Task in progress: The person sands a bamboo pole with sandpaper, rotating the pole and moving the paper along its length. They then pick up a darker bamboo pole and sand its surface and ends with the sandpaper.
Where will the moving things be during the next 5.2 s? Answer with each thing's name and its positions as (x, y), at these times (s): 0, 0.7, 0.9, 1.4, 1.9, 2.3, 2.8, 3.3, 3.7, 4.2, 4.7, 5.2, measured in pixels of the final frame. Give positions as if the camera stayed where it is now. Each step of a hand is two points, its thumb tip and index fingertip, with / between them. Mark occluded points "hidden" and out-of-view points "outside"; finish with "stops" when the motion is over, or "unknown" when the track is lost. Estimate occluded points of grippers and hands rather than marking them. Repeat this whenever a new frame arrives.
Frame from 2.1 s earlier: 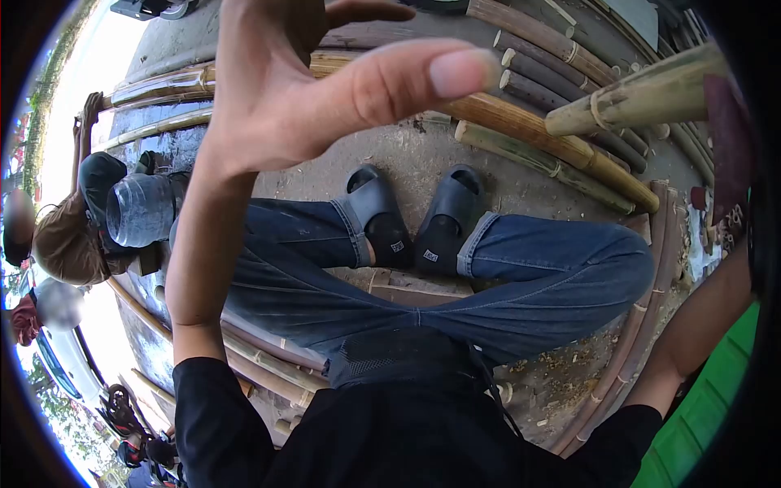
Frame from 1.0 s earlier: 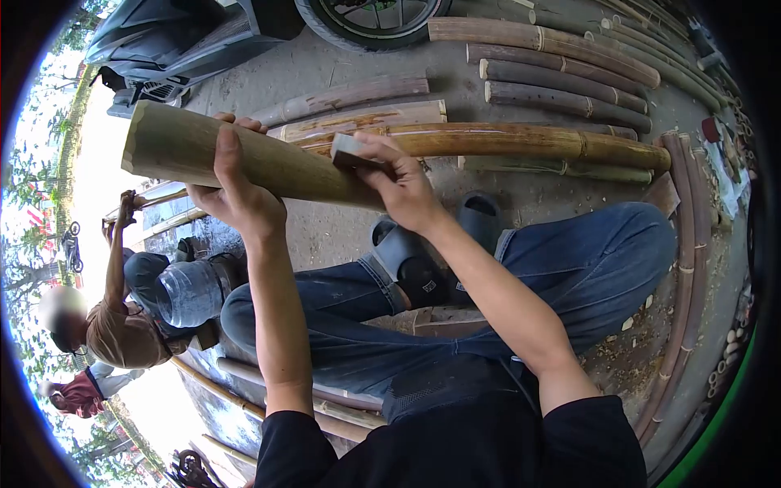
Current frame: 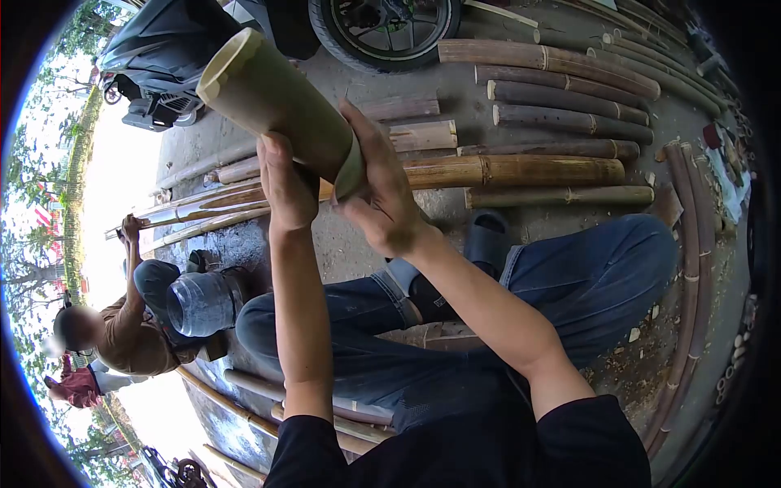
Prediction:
green bamboo pole: (311, 132) (300, 241) (308, 240) (315, 227) (314, 222) (382, 156) (360, 157) (346, 184) (352, 188) stops
sandpaper sheet: (349, 171) (406, 238) (405, 231) (432, 227) (470, 190) (474, 200) (434, 161) (446, 181) (461, 188) (443, 186) (432, 190) (459, 192)
left hand: (256, 139)/(277, 73) (267, 230)/(269, 212) (257, 232)/(262, 216) (269, 215)/(269, 204) (228, 206)/(245, 181) (459, 148)/(435, 146) (342, 126)/(336, 120) (299, 164)/(304, 147) (294, 175)/(299, 151) (301, 187)/(305, 158) stops
right hand: (340, 200)/(351, 106) (390, 252)/(402, 211) (397, 247)/(406, 211) (420, 245)/(435, 209) (439, 206)/(464, 181) (454, 205)/(481, 181) (421, 205)/(430, 155) (448, 189)/(443, 171) (462, 188)/(462, 174) (449, 183)/(453, 176) (434, 190)/(431, 181) (460, 183)/(455, 180)

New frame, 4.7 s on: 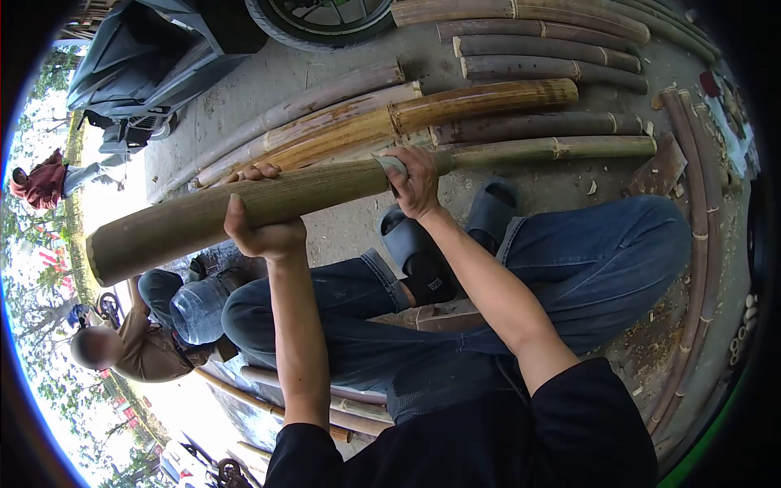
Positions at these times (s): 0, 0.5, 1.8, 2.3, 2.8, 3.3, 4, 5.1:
green bamboo pole: (283, 198) (286, 195) (286, 193) (285, 193) (283, 195) (283, 196) (281, 197) (267, 198)
sandpaper sheet: (392, 168) (429, 164) (365, 173) (391, 169) (425, 162) (378, 173) (408, 165) (426, 162)
left hand: (232, 208)/(236, 174) (231, 206)/(237, 173) (229, 208)/(232, 171) (227, 205)/(231, 169) (229, 212)/(234, 172) (233, 213)/(235, 174) (232, 215)/(233, 171) (218, 196)/(219, 166)
right hand: (392, 169)/(392, 158) (428, 154)/(424, 151) (375, 167)/(365, 156) (397, 163)/(387, 154) (425, 154)/(420, 149) (383, 165)/(374, 158) (411, 161)/(407, 152) (427, 166)/(427, 151)

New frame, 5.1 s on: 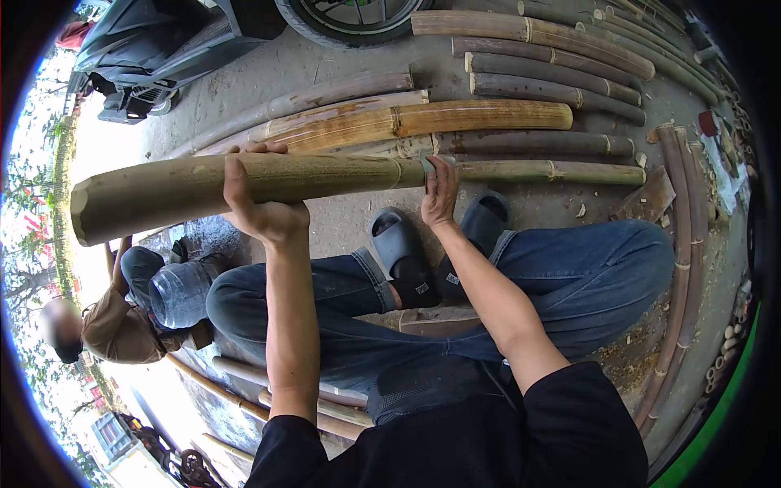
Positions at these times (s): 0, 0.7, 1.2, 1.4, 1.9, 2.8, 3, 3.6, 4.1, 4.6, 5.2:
green bamboo pole: (278, 178) (281, 184) (281, 186) (281, 189) (285, 185) (288, 183) (288, 181) (284, 184) (289, 186) (284, 178) (299, 142)
sandpaper sheet: (428, 168) (365, 164) (378, 170) (431, 173) (397, 168) (402, 166) (404, 168) (391, 170) (430, 166) (425, 167) (445, 165)
left hand: (232, 168)/(232, 140) (227, 192)/(238, 149) (226, 202)/(240, 151) (229, 202)/(242, 152) (229, 195)/(243, 147) (229, 194)/(242, 149) (228, 191)/(242, 146) (224, 189)/(236, 150) (235, 211)/(248, 151) (260, 226)/(277, 137) (308, 121)/(268, 88)
right hand: (429, 172)/(430, 157) (373, 168)/(364, 157) (389, 174)/(378, 158) (425, 169)/(419, 162) (400, 161)/(392, 159) (412, 174)/(403, 160) (417, 174)/(413, 157) (401, 183)/(395, 158) (430, 168)/(425, 160) (435, 163)/(426, 158) (447, 168)/(444, 156)

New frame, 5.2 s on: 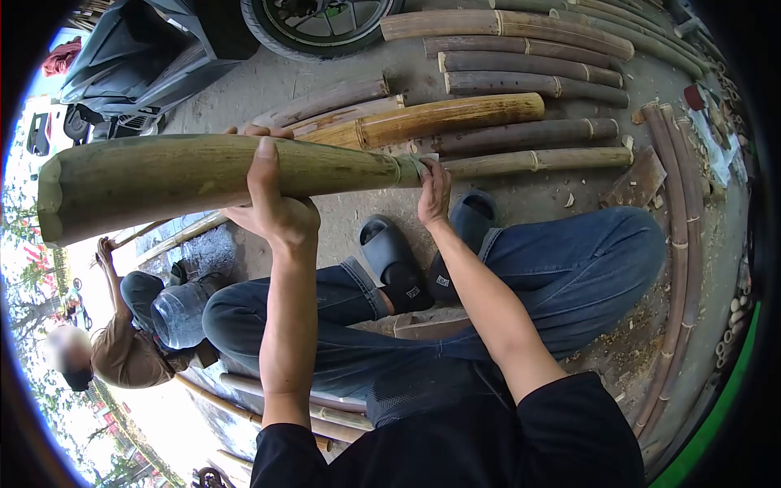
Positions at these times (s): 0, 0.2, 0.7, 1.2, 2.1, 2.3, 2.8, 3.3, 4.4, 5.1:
green bamboo pole: (262, 168) (266, 163) (260, 184) (266, 187) (256, 192) (260, 193) (267, 190) (268, 194) (255, 195) (250, 192)
sandpaper sheet: (423, 168) (382, 160) (360, 169) (407, 167) (397, 170) (367, 175) (410, 172) (393, 175) (395, 170) (341, 176)
left hand: (266, 150)/(231, 119) (238, 148)/(226, 124) (224, 190)/(222, 146) (219, 200)/(216, 152) (221, 206)/(219, 158) (216, 206)/(216, 160) (217, 207)/(214, 160) (222, 217)/(219, 160) (216, 214)/(214, 163) (216, 209)/(216, 161)
right hand: (425, 172)/(422, 160) (387, 175)/(380, 147) (372, 181)/(364, 157) (410, 174)/(410, 158) (406, 167)/(400, 158) (378, 186)/(377, 160) (413, 170)/(406, 161) (400, 178)/(397, 164) (401, 170)/(397, 158) (349, 183)/(344, 160)

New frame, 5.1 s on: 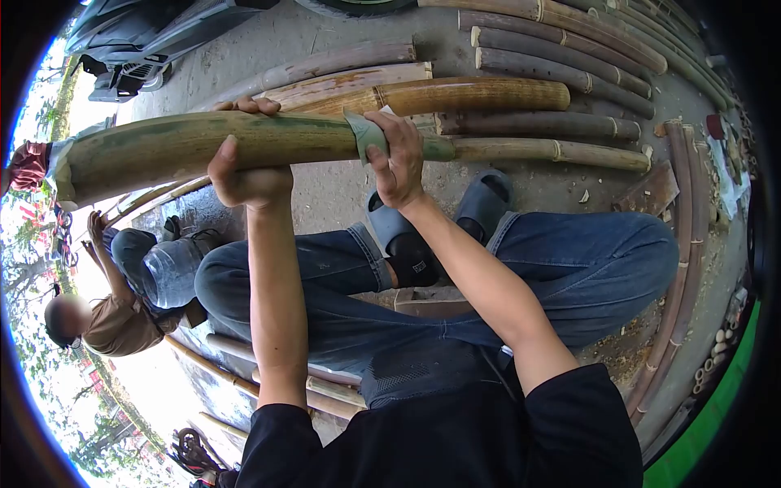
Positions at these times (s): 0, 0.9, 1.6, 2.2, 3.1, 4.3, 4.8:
green bamboo pole: (266, 139) (283, 82) (288, 99) (354, 65) (391, 63) (371, 30) (382, 48)
sandpaper sheet: (367, 134) (406, 125) (401, 130) (412, 113) (418, 97) (417, 77) (427, 87)
left hand: (224, 155)/(230, 102) (366, 384)/(359, 383) (368, 377)/(365, 376) (366, 396)/(371, 386) (386, 403)/(372, 395) (365, 371)/(360, 364) (366, 386)/(365, 379)
right hand: (378, 142)/(373, 117) (384, 141)/(404, 112) (385, 144)/(400, 114) (392, 120)/(415, 95) (393, 108)/(418, 83) (391, 92)/(413, 63) (407, 99)/(424, 71)

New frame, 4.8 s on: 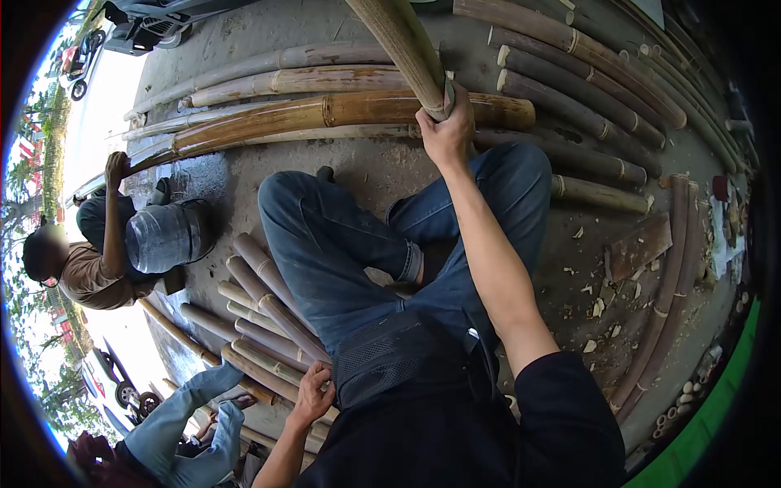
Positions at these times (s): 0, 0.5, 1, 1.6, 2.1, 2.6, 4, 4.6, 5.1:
green bamboo pole: (409, 51) (413, 49) (396, 51) (416, 70) (417, 84) (411, 85) (438, 83) (448, 83) (445, 83)
sandpaper sheet: (445, 99) (450, 99) (440, 103) (445, 106) (443, 108) (435, 110) (458, 99) stops
left hand: (333, 384)/(333, 377) (333, 380)/(340, 358) (338, 362)/(345, 349) (340, 360)/(340, 352) (338, 386)/(344, 372) (340, 394)/(346, 367) (366, 383)/(361, 357) unknown
right hand: (423, 107)/(447, 82) (424, 108)/(449, 86) (416, 111)/(439, 86) (419, 115)/(444, 91) (417, 116)/(442, 92) (415, 120)/(436, 96) (428, 106)/(459, 83) (437, 107)/(465, 89) (434, 107)/(463, 88)

